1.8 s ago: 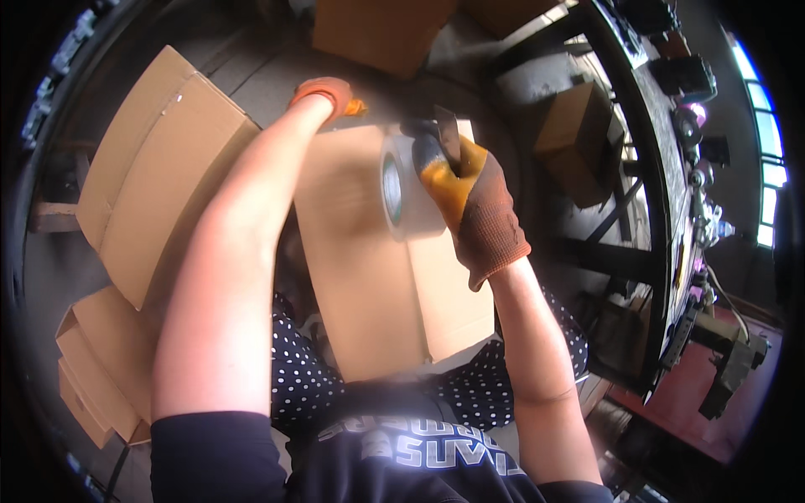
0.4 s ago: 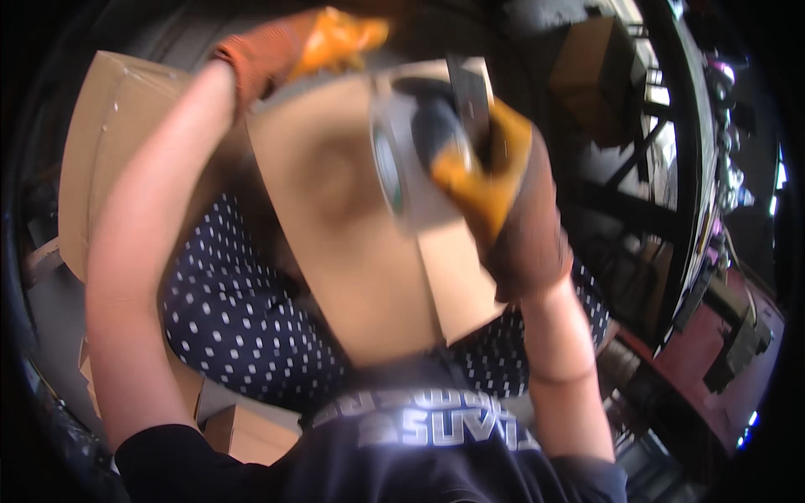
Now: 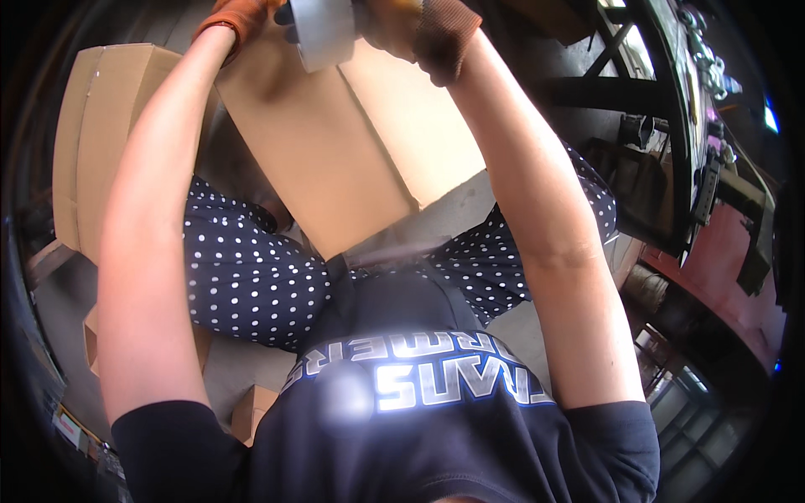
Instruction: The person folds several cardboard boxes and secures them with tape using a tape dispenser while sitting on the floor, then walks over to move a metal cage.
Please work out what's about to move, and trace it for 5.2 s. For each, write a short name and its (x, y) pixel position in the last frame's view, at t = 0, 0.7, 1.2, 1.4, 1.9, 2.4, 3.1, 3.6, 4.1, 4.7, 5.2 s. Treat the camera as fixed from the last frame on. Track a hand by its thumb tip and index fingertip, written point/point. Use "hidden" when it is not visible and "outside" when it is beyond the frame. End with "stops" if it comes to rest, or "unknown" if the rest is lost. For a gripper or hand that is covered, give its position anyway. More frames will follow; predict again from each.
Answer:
taped cardboard box: (346, 145) (337, 104) (340, 118) (339, 118) (336, 67) (327, 59) stops
roll of clear tape: (323, 30) (423, 285) (414, 269) (412, 266) (405, 186) (389, 188) (352, 160) (357, 155) (367, 165) (363, 156) (353, 147)
left hand: outside outside outside outside outside (375, 119)/(360, 81) (371, 179)/(371, 147) (346, 141)/(362, 134) (369, 150)/(362, 134) (358, 140)/(357, 134) (357, 139)/(360, 136)
right hand: outside (432, 273)/(410, 247) (420, 266)/(406, 241) (416, 262)/(403, 239) (400, 184)/(393, 172) (389, 172)/(377, 159) (380, 172)/(364, 153) (378, 158)/(363, 144) (420, 165)/(414, 156) (397, 153)/(394, 152) (379, 148)/(370, 135)

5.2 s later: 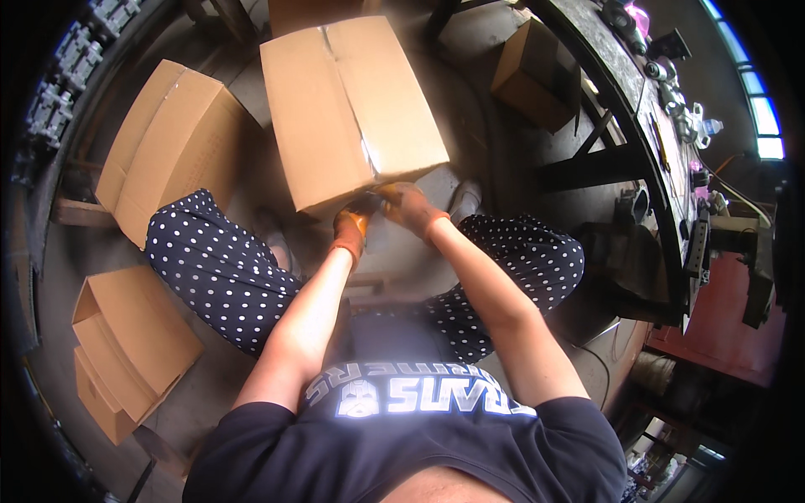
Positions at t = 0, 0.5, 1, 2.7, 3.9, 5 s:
taped cardboard box: (353, 113) (353, 113) (367, 99) (365, 120) (369, 108) (451, 72)
roll of clear tape: (362, 211) (282, 214) (295, 192) (264, 159) hidden (308, 164)
small metal blade: hidden (464, 126) (466, 52) hidden (458, 106) hidden
left hand: (366, 204)/(369, 203) (271, 191)/(273, 187) (293, 171)/(306, 164) (298, 144)/(296, 142) (279, 173)/(289, 160) (279, 143)/(300, 127)
right hand: (380, 201)/(374, 192) (456, 136)/(451, 134) (478, 65)/(471, 53) (363, 111)/(360, 98) (460, 111)/(457, 105) (394, 163)/(385, 150)

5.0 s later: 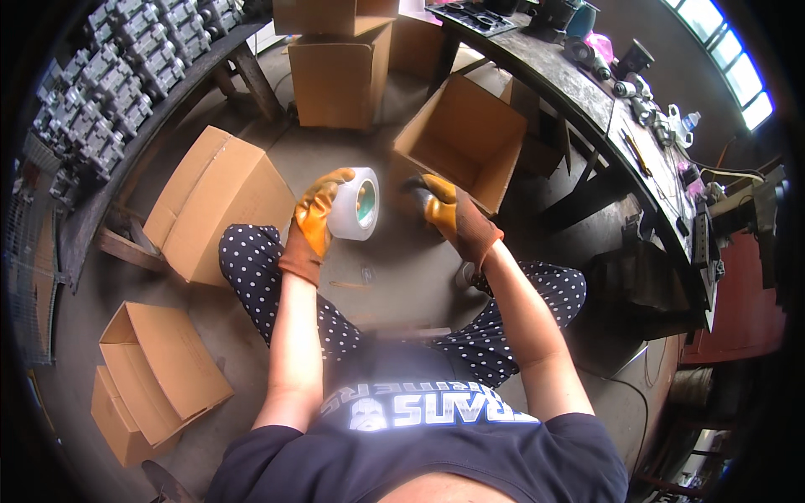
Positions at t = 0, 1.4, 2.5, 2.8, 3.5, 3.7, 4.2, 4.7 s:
taped cardboard box: (459, 141) (459, 141) (459, 141) (459, 141) (459, 141) (459, 141) (440, 147) (443, 133)
roll of clear tape: (353, 204) (380, 221) (482, 195) (510, 175) (589, 89) stops
small metal blade: hidden hidden (499, 160) (517, 133) (594, 89) (594, 89) hidden hidden
left hand: (333, 185)/(347, 176) (387, 195)/(399, 185) (473, 182)/(484, 161) (404, 134)/(428, 123) (352, 199)/(355, 186) (360, 197)/(365, 183) (355, 222)/(355, 214) (373, 226)/(375, 219)
right hand: (416, 199)/(410, 192) (409, 226)/(404, 236) (501, 183)/(492, 176) (535, 162)/(522, 149) (580, 118)/(592, 118) (502, 188)/(510, 193) (493, 178)/(492, 181) (482, 175)/(488, 181)

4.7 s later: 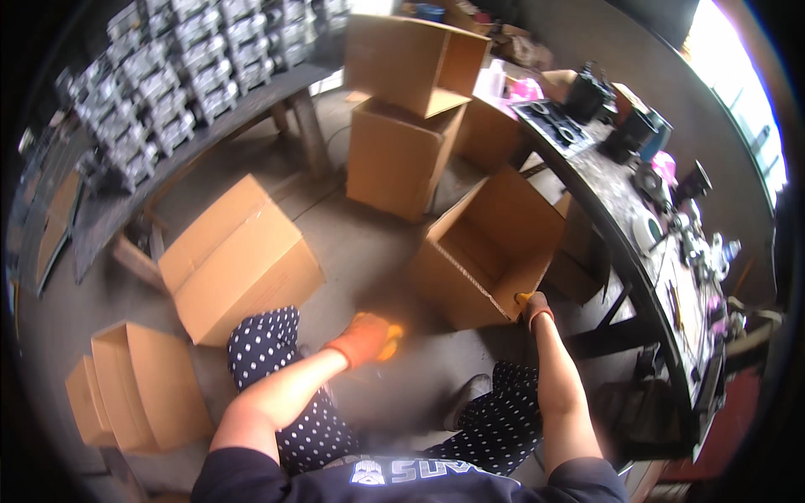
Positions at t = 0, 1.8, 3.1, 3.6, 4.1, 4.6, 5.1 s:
taped cardboard box: (491, 251) (476, 236) stops
brown cardboard box: (148, 386) (128, 429) hidden hidden outside outside outside
brown cardboard box: (85, 402) (85, 402) (85, 402) (85, 402) (85, 402) (85, 402) (116, 401)
left hand: (395, 344)/(398, 335) (169, 381)/(159, 375) (327, 409)/(320, 397) (280, 422)/(273, 414) outside (167, 486)/(144, 484) (113, 424)/(102, 425)
right hand: (517, 300)/(521, 306) (543, 207)/(540, 214) (329, 314)/(329, 308) (333, 313)/(331, 306) (345, 287)/(351, 285) (341, 300)/(342, 294) (337, 300)/(338, 292)

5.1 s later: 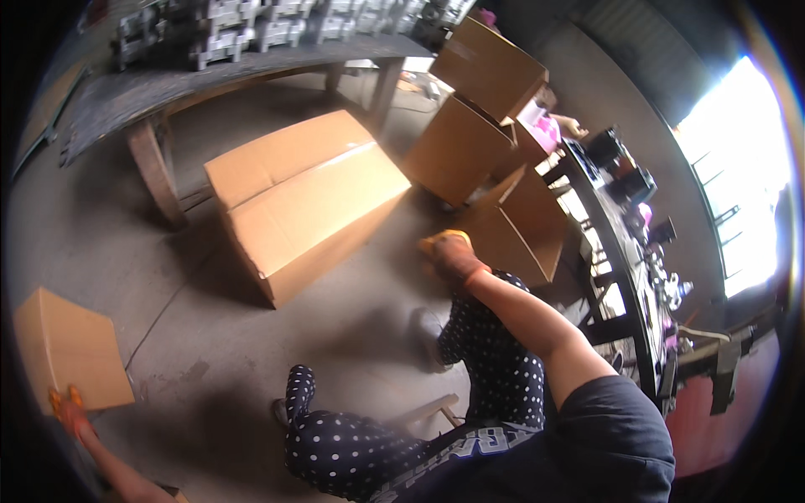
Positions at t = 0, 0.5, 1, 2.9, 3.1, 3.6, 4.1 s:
large taped cardboard box: (308, 204) (308, 204) (308, 204) (328, 205) (347, 234) (395, 315) (375, 271)
brown cardboard box: (73, 352) (120, 402) (180, 424) hidden hidden hidden hidden
left hand: (65, 384)/(50, 383) (234, 478)/(208, 475) (254, 465)/(201, 456) (232, 260)/(231, 256) (285, 337)/(271, 324) (271, 336)/(287, 342) (292, 330)/(279, 318)
right hand: (433, 261)/(433, 254) (400, 272)/(399, 267) (404, 257)/(412, 257) (466, 256)/(457, 254) (475, 239)/(470, 231) (439, 268)/(441, 264) (444, 244)/(440, 246)

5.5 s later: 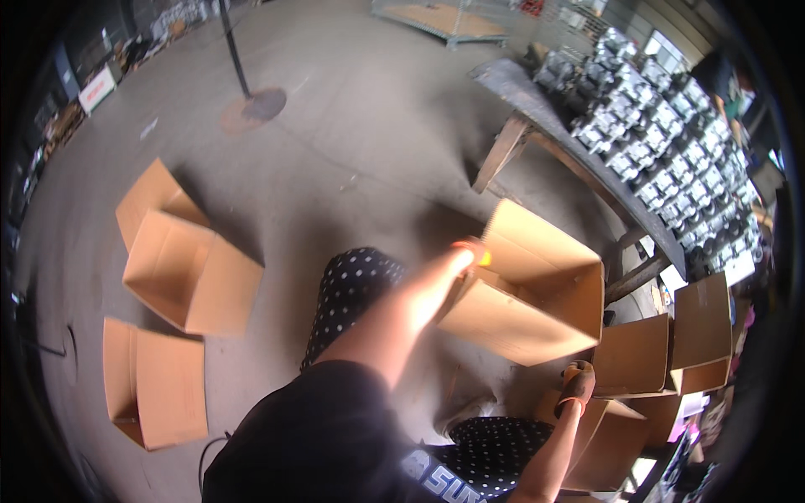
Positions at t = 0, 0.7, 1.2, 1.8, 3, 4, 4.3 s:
large taped cardboard box: (526, 283) (224, 197) hidden hidden hidden hidden hidden
small folding stool: hidden hidden hidden hidden outside outside (431, 502)
left hand: (476, 244)/(471, 238) (258, 235)/(263, 240) (326, 153)/(320, 155) (575, 386)/(592, 380) (445, 493)/(449, 488) outside outside
right hand: (576, 365)/(574, 365) (564, 383)/(565, 378) (577, 405)/(579, 398) outside (473, 497)/(470, 497) outside outside

